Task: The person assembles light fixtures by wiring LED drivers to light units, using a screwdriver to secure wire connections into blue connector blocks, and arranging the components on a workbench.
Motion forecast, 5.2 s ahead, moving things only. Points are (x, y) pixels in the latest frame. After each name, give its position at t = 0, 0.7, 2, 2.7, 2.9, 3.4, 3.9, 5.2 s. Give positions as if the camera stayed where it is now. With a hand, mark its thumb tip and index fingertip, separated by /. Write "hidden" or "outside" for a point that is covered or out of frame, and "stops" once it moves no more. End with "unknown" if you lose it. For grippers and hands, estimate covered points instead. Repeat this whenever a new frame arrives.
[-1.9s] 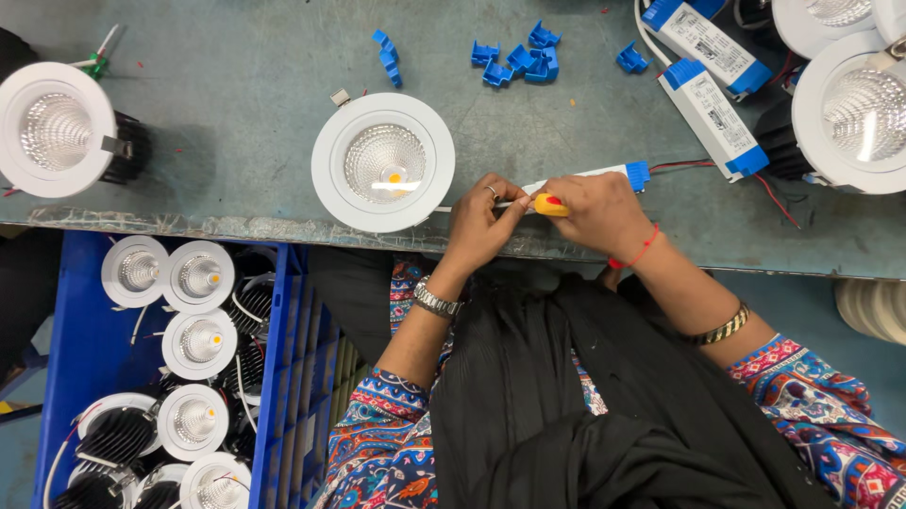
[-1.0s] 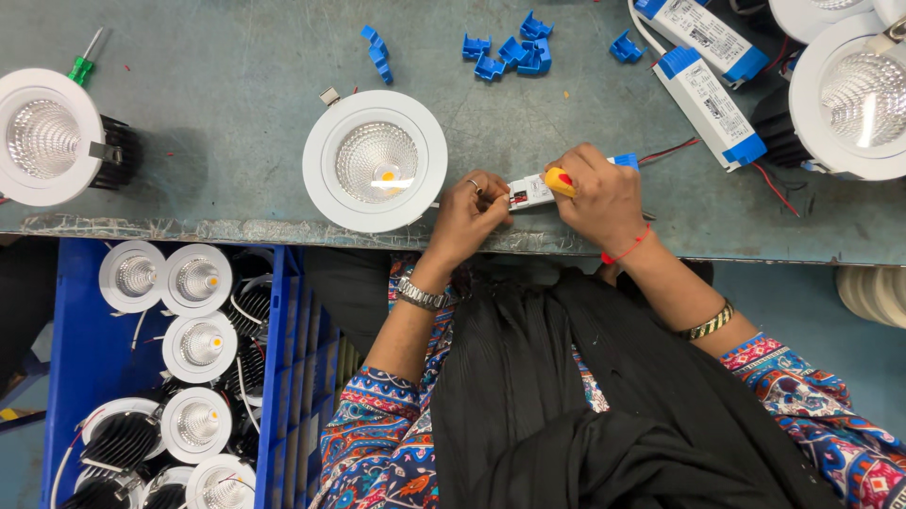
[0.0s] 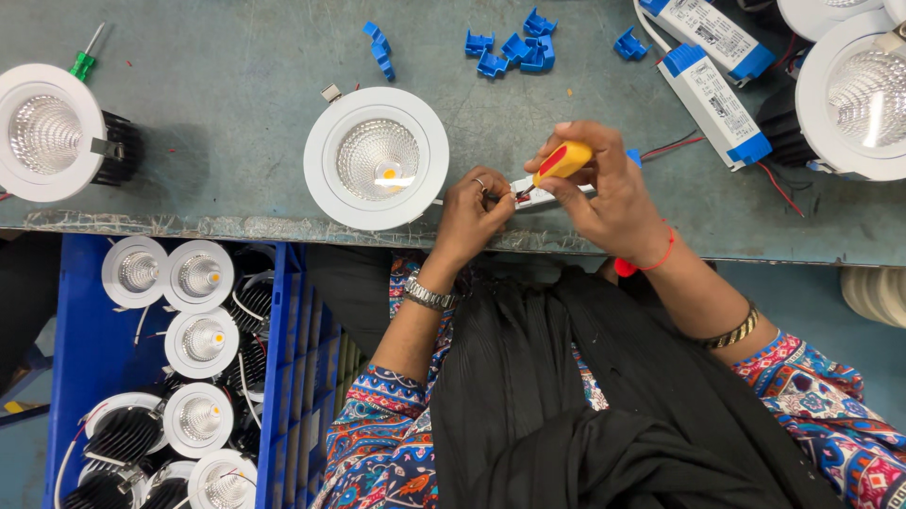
white LED driver with blue ends: (569, 184) (569, 184) (587, 183) (587, 183) (587, 183) (587, 183) (587, 183) (598, 170)
yellow and red screwdriver: (562, 163) (557, 170) (634, 168) (656, 75) (667, 75) stops
cluster of blue connector caps: (514, 48) (514, 48) (514, 48) (514, 48) (514, 48) (517, 49) (543, 13) (530, 37)
left hand: (511, 195)/(505, 199) (513, 197)/(506, 198) (472, 275)/(461, 269) (512, 347)/(501, 328) (529, 350)/(518, 326) (580, 346)/(571, 317) (594, 317)/(589, 285) (517, 196)/(510, 201)
right hand: (546, 183)/(562, 129) (540, 189)/(550, 142) (611, 167)/(632, 116) (649, 93)/(637, 50) (608, 123)/(605, 82) (542, 69)/(531, 48) (481, 44)/(476, 40) (538, 196)/(519, 174)

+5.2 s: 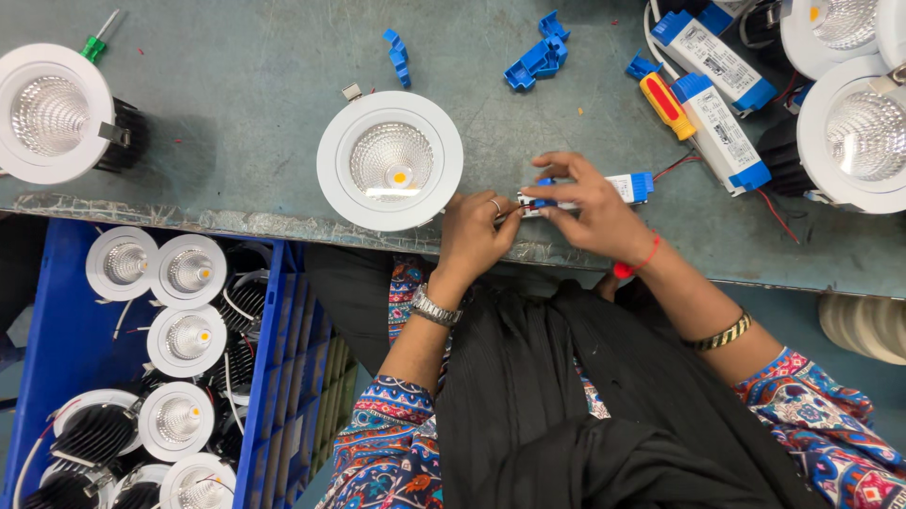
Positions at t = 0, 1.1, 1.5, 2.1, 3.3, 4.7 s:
white round downlight with black heatsink: (389, 160) (389, 160) (389, 160) (389, 160) (389, 160) (438, 161)
white LED driver with blue ends: (602, 191) (595, 189) (609, 187) (585, 203) (579, 191) (638, 190)
small blue connector cap: (542, 192) (531, 194) (531, 195) (542, 202) hidden (618, 153)
left hand: (520, 212)/(512, 215) (511, 211)/(507, 210) (514, 209)/(510, 208) (538, 215)/(534, 187) (546, 202)/(540, 191) (453, 220)/(404, 196)
right hand: (540, 213)/(524, 190) (536, 216)/(534, 196) (536, 216)/(539, 199) (560, 223)/(551, 194) (559, 212)/(563, 193) (602, 209)/(638, 176)

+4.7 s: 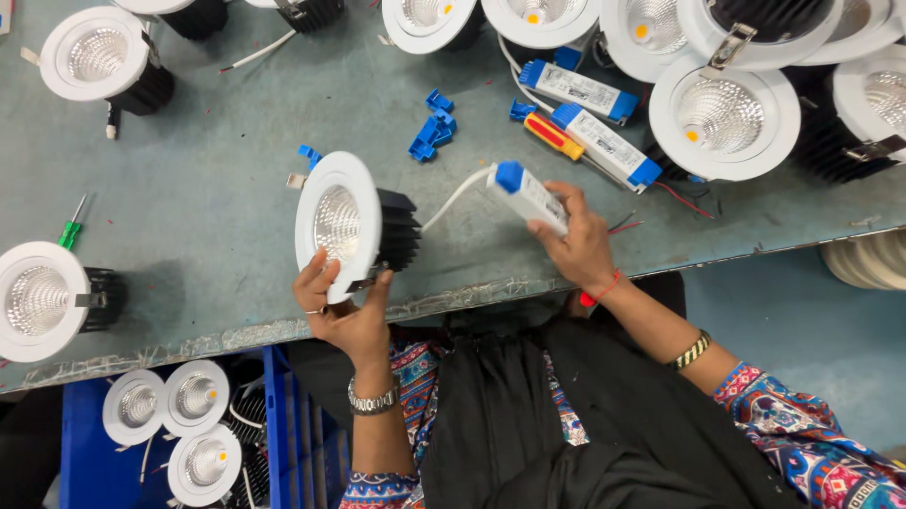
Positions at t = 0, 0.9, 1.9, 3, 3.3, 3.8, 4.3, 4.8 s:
white round downlight with black heatsink: (351, 228) (411, 198) (116, 199) stops
white LED driver with blue ends: (538, 202) (539, 193) (197, 217) stops
small blue connector cap: (508, 177) (524, 146) (218, 185) stops
white round downlight with black heatsink: (40, 300) (40, 300) (78, 301) outside (13, 274) (7, 266) stops
white round downlight with black heatsink: (304, 11) hidden hidden hidden hidden hidden (286, 4) (234, 205)
left hand: (392, 272)/(337, 265) (450, 257)/(403, 238) (148, 283)/(61, 299) outside (78, 262)/(38, 276) (96, 177)/(38, 171) outside/(291, 2) (294, 258)/(268, 238)
right hand: (526, 225)/(549, 188) (547, 244)/(560, 176) (305, 258)/(285, 241) (310, 243)/(302, 240) (308, 242)/(299, 238) (334, 252)/(322, 252) (350, 256)/(338, 234) (353, 182)/(331, 174)

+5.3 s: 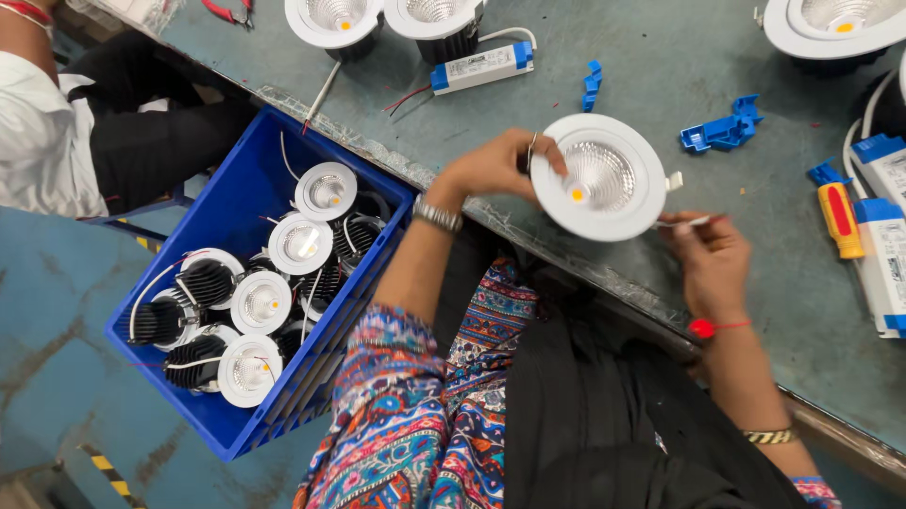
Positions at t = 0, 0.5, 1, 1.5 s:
left hand: (544, 202)/(560, 172) (610, 248)/(622, 238) (673, 277)/(685, 254) (673, 270)/(681, 261)
right hand: (684, 222)/(681, 210) (662, 251)/(661, 240) (718, 252)/(717, 239) (680, 135)/(699, 102)

